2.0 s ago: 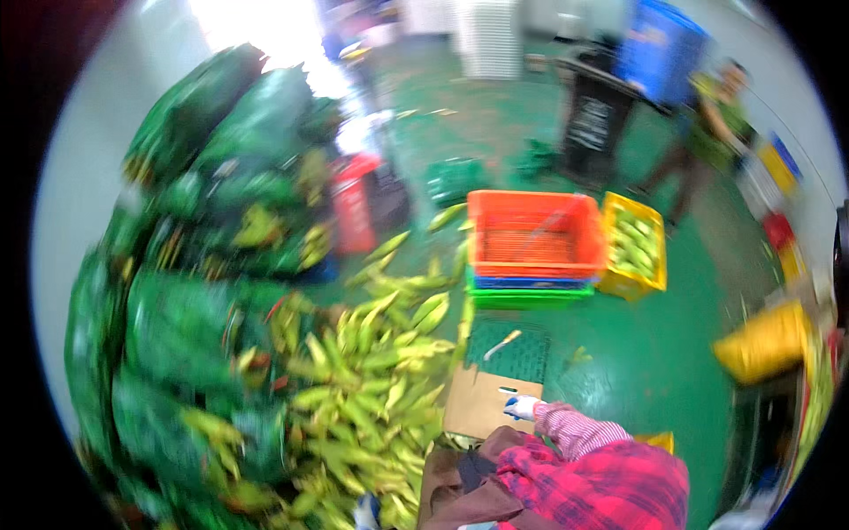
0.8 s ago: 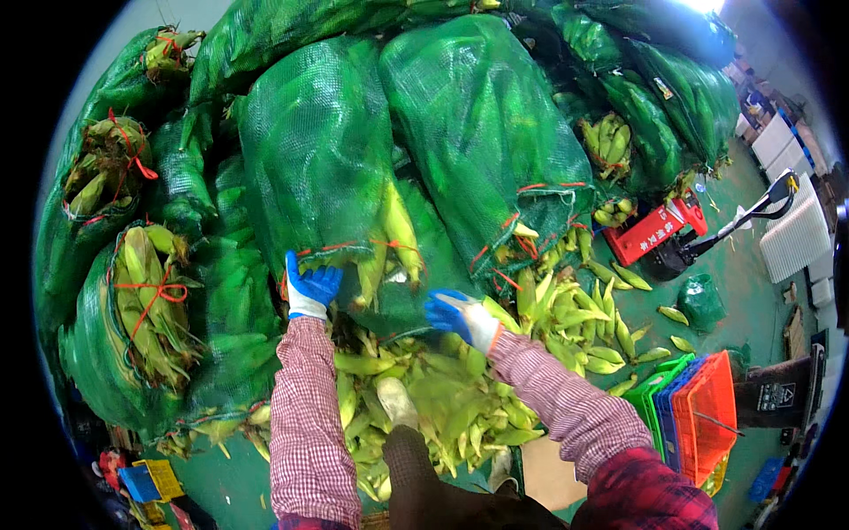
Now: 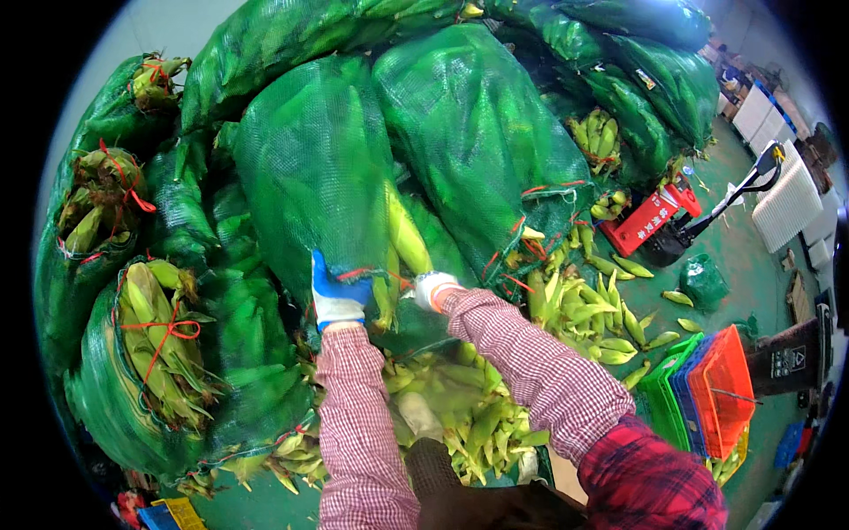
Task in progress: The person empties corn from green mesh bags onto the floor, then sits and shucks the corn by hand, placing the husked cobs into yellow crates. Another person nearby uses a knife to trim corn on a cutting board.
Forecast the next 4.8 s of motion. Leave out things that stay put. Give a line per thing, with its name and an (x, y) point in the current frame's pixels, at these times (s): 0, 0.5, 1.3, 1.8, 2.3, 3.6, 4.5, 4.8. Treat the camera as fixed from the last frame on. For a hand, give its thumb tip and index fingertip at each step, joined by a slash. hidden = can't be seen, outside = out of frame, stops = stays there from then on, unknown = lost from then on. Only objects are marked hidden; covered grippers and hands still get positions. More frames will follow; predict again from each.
green mesh bag: (316, 179) (313, 173) (315, 214) (314, 199) (318, 242) (356, 334) (337, 332) (356, 336)
left hand: (314, 254)/(334, 236) (316, 248)/(331, 236) (350, 356)/(361, 330) (367, 376)/(381, 350) (388, 389)/(406, 373) (409, 499)/(403, 483) (352, 529)/(363, 518) (418, 493)/(432, 485)
right hand: (415, 287)/(418, 283) (375, 221)/(362, 179) (402, 320)/(391, 310) (416, 328)/(398, 314) (451, 369)/(437, 358) (566, 443)/(566, 441) (586, 452)/(586, 453) (514, 417)/(508, 418)

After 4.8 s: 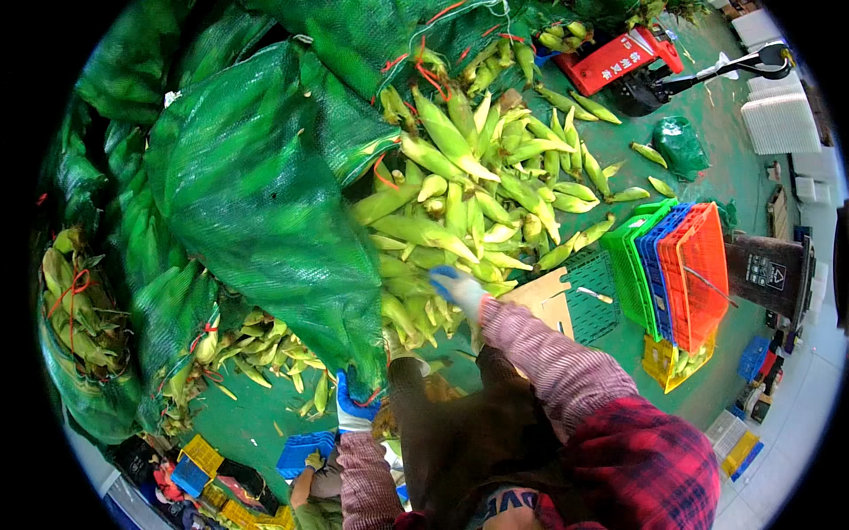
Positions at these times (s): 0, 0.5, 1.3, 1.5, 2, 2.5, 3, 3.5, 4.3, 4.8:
green mesh bag: (265, 205) (265, 208) (265, 200) (253, 208) (264, 220) (286, 237) (325, 290) (294, 415) (349, 395) (214, 386)
left hand: (340, 375)/(355, 362) (330, 396)/(342, 384) (351, 313)/(345, 300) (361, 368)/(362, 360) (346, 429)/(347, 424) (279, 219)/(228, 215) (351, 260)/(335, 254) (211, 460)/(191, 451) (390, 450)/(383, 448) outside
right hand: (434, 275)/(431, 275) (336, 270)/(340, 269) (301, 146)/(312, 101) (245, 86)/(266, 44) (240, 132)/(262, 95) (337, 359)/(344, 339) (415, 373)/(413, 361) (334, 413)/(313, 399) (383, 431)/(382, 443) (232, 350)/(212, 341)

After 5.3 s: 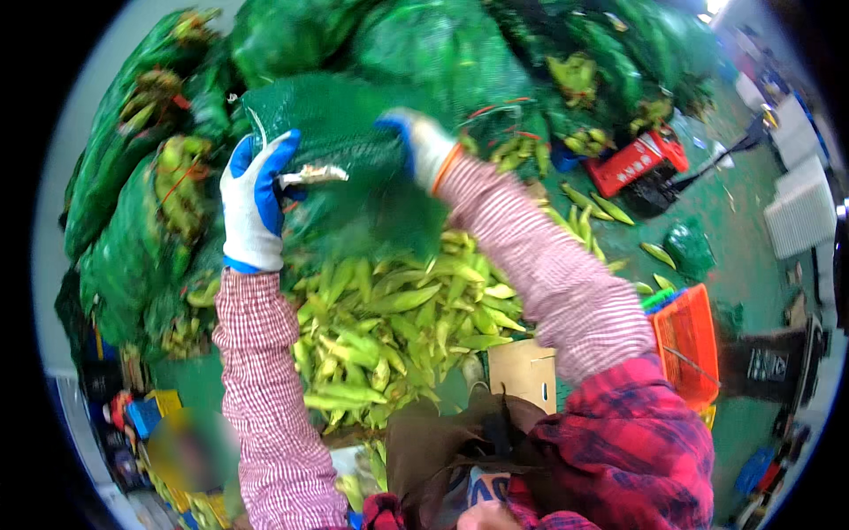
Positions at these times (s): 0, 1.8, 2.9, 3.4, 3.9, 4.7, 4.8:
green mesh bag: (345, 166) (388, 334) (745, 261) (701, 296) hidden hidden hidden
left hand: (274, 167)/(282, 151) (358, 369)/(375, 361) (358, 381)/(370, 380) (366, 429)/(374, 423) (407, 472)/(411, 466) (458, 459)/(452, 455) (463, 457)/(457, 453)
right hand: (379, 121)/(366, 121) (387, 387)/(375, 358) (763, 278)/(764, 271) (554, 409)/(558, 406) (523, 395)/(526, 388) (403, 369)/(413, 352) (398, 364)/(406, 347)

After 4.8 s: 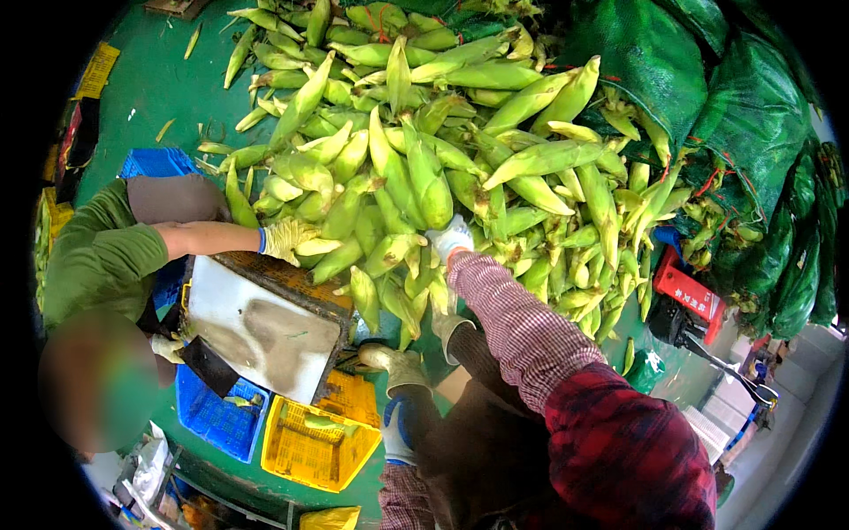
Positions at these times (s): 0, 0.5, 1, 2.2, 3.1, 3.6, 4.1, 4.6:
ear of corn: (428, 182) (374, 339) (307, 339) (253, 323) (302, 398) (325, 425) stops
ear of corn: (391, 252) (391, 252) (390, 249) (397, 272) (321, 373) (315, 382) (373, 473) (373, 473)
ear of corn: hidden hidden hidden hidden (374, 287) (361, 285) (396, 335) (350, 384)
left hand: (407, 413)/(402, 401) (391, 361)/(366, 336) (319, 359)/(288, 339) (290, 348)/(265, 347) (326, 366)/(295, 357) (312, 358)/(288, 347) (300, 363)/(274, 364) (346, 361)/(335, 341)
right hand: (427, 233)/(449, 220) (421, 398)/(409, 369) (386, 268)/(409, 234) (416, 260)/(412, 244) (384, 321)/(374, 298) (367, 293)/(365, 283) (431, 294)/(422, 291) (407, 330)/(389, 329)

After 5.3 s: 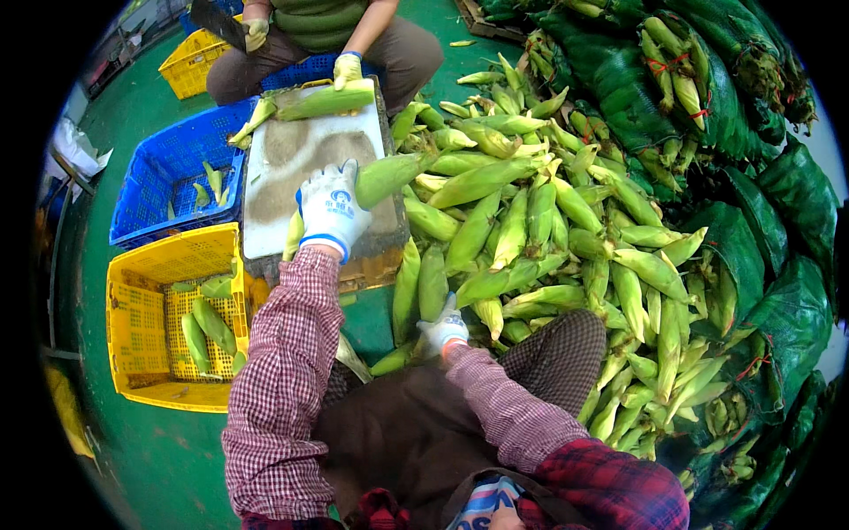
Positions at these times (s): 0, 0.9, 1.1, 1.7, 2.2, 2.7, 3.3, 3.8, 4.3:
ear of corn: (361, 188) (316, 92) (316, 92) (316, 92) (316, 92) (316, 92) hidden hidden hidden
ear of corn: (432, 282) (425, 251) (401, 211) (355, 211) (356, 204) (343, 84) stops
ear of corn: (497, 281) (497, 281) (497, 281) (477, 281) (469, 285) (457, 250) (375, 195) (372, 202) (335, 162)
left hand: (360, 212)/(349, 162) (438, 236)/(432, 222) (405, 237)/(383, 198) (354, 219)/(355, 187) (348, 214)/(349, 184) (417, 219)/(408, 163) (365, 221)/(364, 171) (361, 230)/(350, 186) (349, 185)/(335, 154)
right hand: (418, 322)/(453, 292) (441, 302)/(426, 277) (493, 283)/(481, 281) (515, 268)/(509, 263) (529, 287)/(518, 278) (527, 252)/(509, 248) (447, 302)/(458, 299) (430, 316)/(446, 311) (451, 334)/(422, 325)

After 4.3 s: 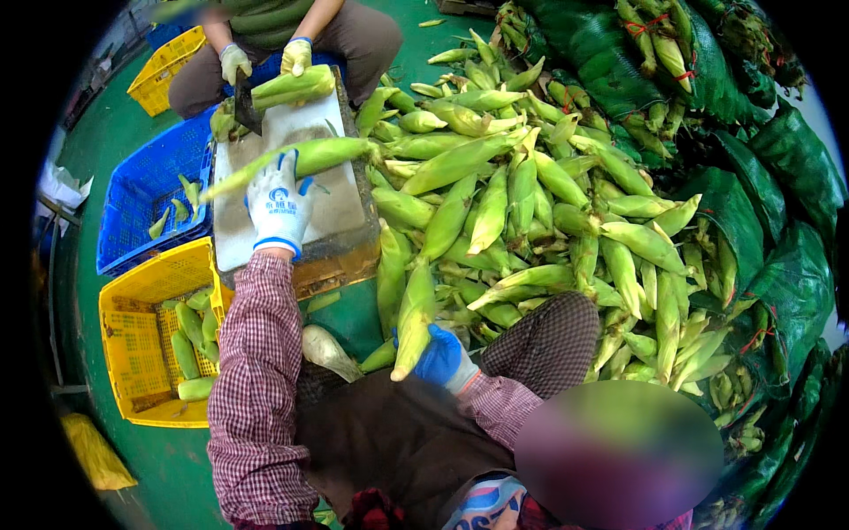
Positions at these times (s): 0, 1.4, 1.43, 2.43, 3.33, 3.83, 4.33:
ear of corn: (295, 163) (297, 95) (297, 95) (297, 95) hidden hidden hidden
ear of corn: (415, 318) (333, 187) (332, 187) (270, 70) stops
ear of corn: (490, 209) (490, 209) (490, 209) (392, 207) (325, 199) (329, 197) (319, 186)
ear of corn: (523, 193) (523, 193) (523, 193) (523, 193) (511, 185) (490, 221) (487, 263)
left hand: (311, 185)/(294, 154) (313, 224)/(296, 191) (312, 222)/(295, 189) (399, 232)/(388, 211) (309, 234)/(293, 194) (311, 229)/(295, 192) (293, 213)/(284, 176)
right hand: (434, 327)/(404, 319) (463, 230)/(460, 240) (461, 231)/(458, 241) (393, 295)/(385, 283) (487, 214)/(501, 219) (488, 247)/(472, 250) (479, 287)/(462, 285)

